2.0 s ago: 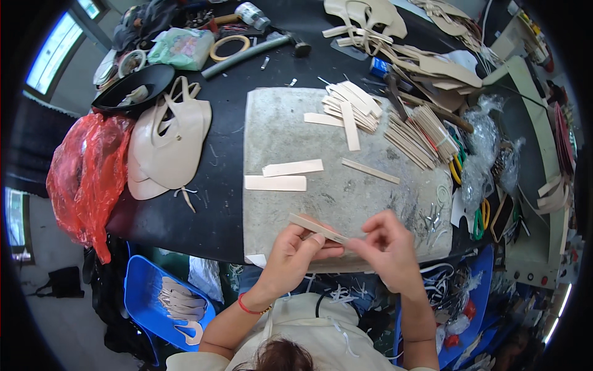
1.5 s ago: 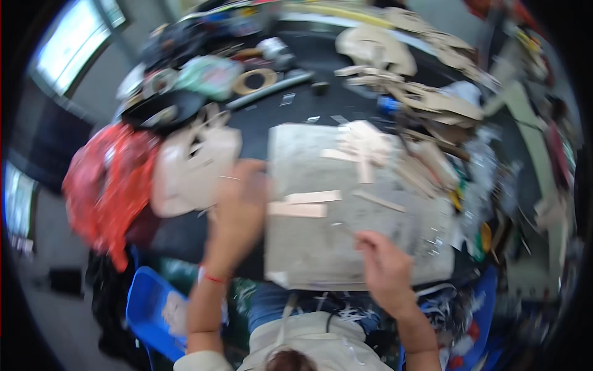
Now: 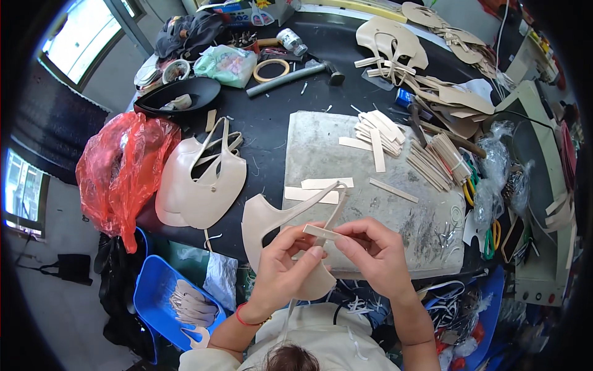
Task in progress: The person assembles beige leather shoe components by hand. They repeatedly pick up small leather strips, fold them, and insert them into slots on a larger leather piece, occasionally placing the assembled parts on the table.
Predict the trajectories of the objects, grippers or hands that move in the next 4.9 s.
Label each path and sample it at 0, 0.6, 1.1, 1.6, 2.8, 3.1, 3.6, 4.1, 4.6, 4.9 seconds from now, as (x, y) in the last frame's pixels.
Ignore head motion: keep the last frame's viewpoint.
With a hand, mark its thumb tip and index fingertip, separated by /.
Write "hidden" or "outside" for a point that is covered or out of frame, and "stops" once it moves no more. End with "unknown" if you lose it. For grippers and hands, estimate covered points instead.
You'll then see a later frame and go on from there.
beige leather shoe upper: (264, 225) (255, 230) (265, 238) (265, 237) (244, 224) (246, 225) (264, 243) stops
narrow beige leather strip: (324, 233) (319, 243) (339, 249) (339, 247) (317, 195) stops
narrow beige leather strip: (394, 190) (394, 190) (394, 190) (394, 190) (394, 190) (394, 190) (392, 194) (348, 230) (354, 242) (357, 246)
left hand: (320, 252)/(321, 225) (312, 242)/(316, 226) (320, 256)/(322, 242) (322, 253)/(325, 240) (304, 197)/(301, 188) (307, 196)/(301, 180) (329, 223)/(326, 205) (349, 231)/(358, 238) (349, 252)/(351, 244) (350, 255)/(351, 248)
right hand: (339, 242)/(337, 232) (335, 250)/(332, 244) (336, 257)/(351, 245) (342, 255)/(348, 242) (340, 197)/(340, 197) (337, 198)/(341, 197) (404, 197)/(404, 192) (366, 246)/(368, 232) (366, 251)/(367, 241) (364, 253)/(367, 244)

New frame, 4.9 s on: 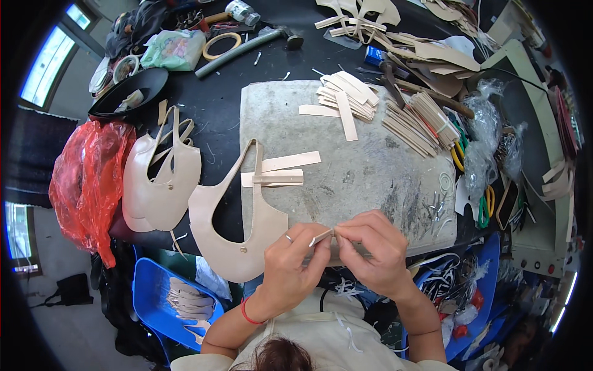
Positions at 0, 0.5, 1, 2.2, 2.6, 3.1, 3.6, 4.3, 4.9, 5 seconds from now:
beige leather shoe upper: (221, 249) (221, 249) (221, 249) (221, 249) (221, 249) (244, 252) (216, 176) (246, 156) (254, 154) (254, 153)
narrow beige leather strip: (277, 179) (277, 179) (277, 179) (277, 179) (277, 179) (271, 176) (268, 254) (252, 241) (241, 232) (241, 233)
narrow beige leather strip: (332, 233) (296, 215) (324, 226) (329, 220) (327, 218) (356, 203) (270, 207) (273, 228) (276, 244) (274, 244)
wide beige leather strip: (272, 178) (272, 178) (272, 178) (272, 178) (272, 178) (268, 179) (264, 260) (247, 245) (235, 234) (236, 235)
left hand: (326, 243)/(327, 235) (275, 211)/(290, 205) (308, 225)/(323, 225) (326, 224)/(337, 221) (320, 218)/(330, 217) (214, 205)/(213, 183) (237, 233)/(231, 196) (273, 249)/(263, 219) (273, 247)/(275, 228) (269, 242)/(272, 225)
right hand: (342, 239)/(344, 230) (428, 233)/(428, 221) (432, 222)/(432, 208) (353, 240)/(358, 227) (361, 242)/(366, 223) (368, 221)/(366, 210) (267, 234)/(274, 216) (325, 232)/(316, 224) (296, 244)/(294, 238) (294, 247)/(293, 242)

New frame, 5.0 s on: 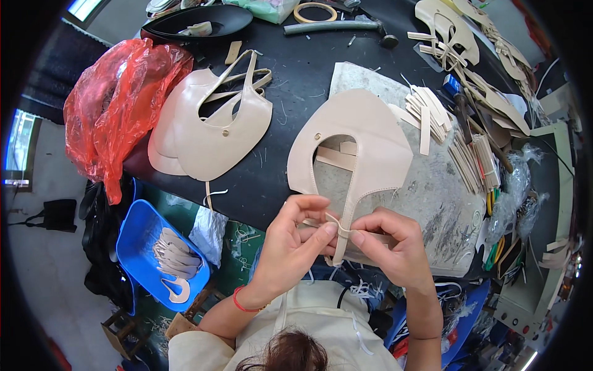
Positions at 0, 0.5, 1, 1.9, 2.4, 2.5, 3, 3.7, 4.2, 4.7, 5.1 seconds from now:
beige leather shoe upper: (359, 132) (358, 134) (356, 139) (354, 137) (345, 89) (345, 89) (335, 87) (482, 14) (456, 32) stops
narrow beige leather strip: (295, 207) (298, 211) (295, 210) (294, 209) (281, 167) (279, 159) (276, 161) (442, 6) hidden hidden hidden
narrow beige leather strip: (343, 229) (356, 236) (359, 232) (346, 229) (356, 162) (357, 164) (354, 166) (496, 49) hidden hidden hidden
wide beige leather strip: (293, 208) (296, 212) (293, 210) (292, 209) (280, 168) (278, 160) (274, 162) (440, 6) hidden hidden hidden
wide beige leather strip: (335, 159) (335, 159) (335, 159) (335, 159) (335, 159) (335, 159) (344, 169) (480, 45) hidden hidden hidden
bunch of narrow leather strips: (462, 165) (462, 165) (462, 165) (462, 165) (462, 165) (462, 165) (462, 165) (462, 165) (461, 159) (445, 170) (445, 171)
left hand: (330, 226)/(334, 209) (340, 243)/(341, 225) (339, 236)/(341, 226) (345, 232)/(340, 225) (343, 159)/(333, 148) (342, 161)/(332, 150) (338, 158)/(326, 148) (489, 49)/(484, 31) (359, 196)/(376, 162) (370, 214)/(386, 191) (361, 218)/(375, 200)
right hand: (355, 237)/(353, 232) (354, 237)/(355, 231) (364, 239)/(369, 225) (357, 239)/(361, 218) (388, 166)/(387, 152) (383, 169)/(383, 158) (385, 172)/(394, 170) (434, 239)/(437, 235) (470, 175)/(471, 171) (462, 167)/(467, 159) (455, 183)/(459, 174)

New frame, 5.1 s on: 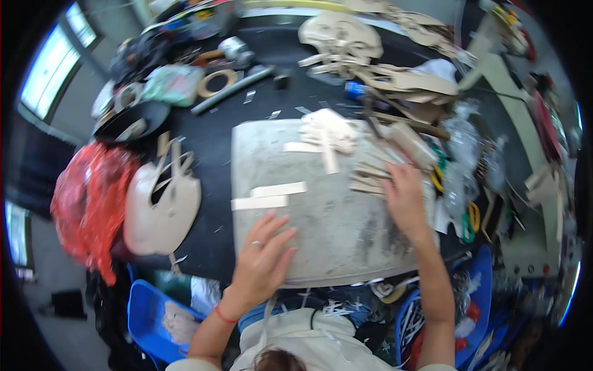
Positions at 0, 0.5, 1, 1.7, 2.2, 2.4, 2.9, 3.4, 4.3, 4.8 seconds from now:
narrow beige leather strip: hidden (324, 221) (304, 235) (302, 253) (297, 241) (299, 244) (318, 262) (302, 253) (316, 245) (329, 248)
left hand: (290, 251)/(293, 232) (314, 252)/(310, 229) (314, 244)/(322, 242) (301, 255)/(306, 252) (288, 246)/(295, 241) (297, 248)/(305, 246) (317, 266)/(327, 266) (300, 258)/(306, 251) (314, 247)/(321, 241) (180, 185)/(168, 178)
right hand: (386, 183)/(386, 172) (352, 220)/(346, 208) (332, 250)/(327, 240) (352, 251)/(352, 246) (404, 272)/(404, 259) (407, 266)/(409, 257) (342, 284)/(343, 267) (333, 269)/(341, 260) (366, 252)/(363, 237) (340, 251)/(334, 240)

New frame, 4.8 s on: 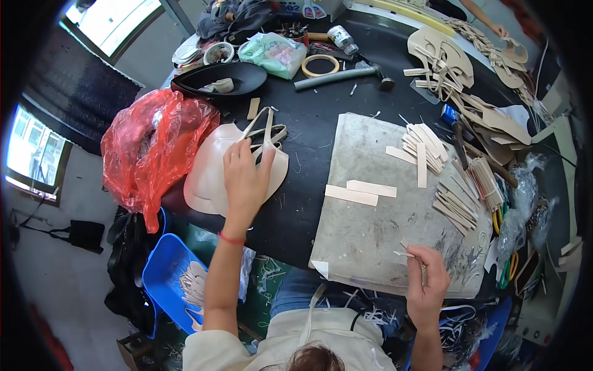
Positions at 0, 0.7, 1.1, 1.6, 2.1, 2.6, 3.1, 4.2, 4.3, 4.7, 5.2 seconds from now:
beige leather shoe upper: (236, 172) (313, 229) (327, 231) (324, 240) (320, 244) (295, 244) (290, 254) (299, 251) (299, 250) (266, 207) (263, 221)
wide beige leather strip: (351, 195) (351, 195) (351, 195) (351, 195) (351, 195) (351, 195) (350, 213) (371, 246) (372, 248) (330, 203) (333, 205)
narrow beige leather strip: (406, 254) (375, 247) (367, 248) (374, 266) (385, 266) (354, 253) (305, 229) (367, 249) (369, 249) (326, 203) (332, 203)
left hand: (270, 152)/(257, 142) (355, 256)/(359, 232) (370, 263)/(374, 238) (371, 266)/(374, 249) (369, 262)/(371, 253) (342, 251)/(341, 245) (281, 227)/(286, 220) (359, 246)/(354, 237) (358, 246)/(352, 236) (311, 199)/(310, 181) (380, 268)/(388, 255)
right hand: (414, 260)/(413, 248) (392, 259)/(389, 248) (386, 258)/(385, 251) (382, 269)/(383, 262) (388, 269)/(396, 256) (380, 249)/(382, 235) (370, 235)/(367, 217) (394, 247)/(399, 243) (415, 248)/(420, 244) (428, 266)/(434, 255) (423, 259)/(428, 254)

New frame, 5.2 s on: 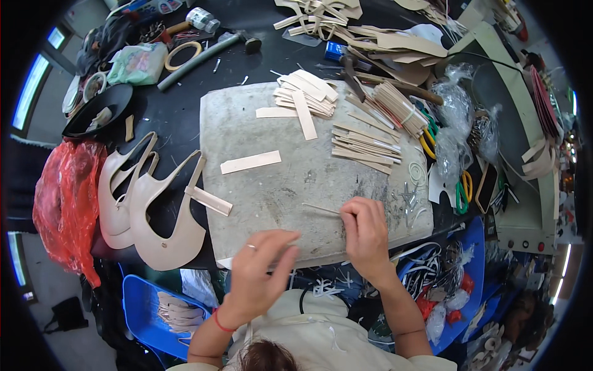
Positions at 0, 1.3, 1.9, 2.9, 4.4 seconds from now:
narrow beige leather strip: (324, 210) (285, 230) (284, 231) (303, 228) (307, 215)
left hand: (287, 248)/(289, 232) (296, 239)/(299, 232) (282, 233)/(287, 228) (292, 230)/(301, 224) (188, 201)/(178, 182)
right hand: (344, 218)/(346, 211) (323, 242)/(324, 229) (333, 238)/(335, 230) (384, 230)/(383, 220) (329, 223)/(323, 210)

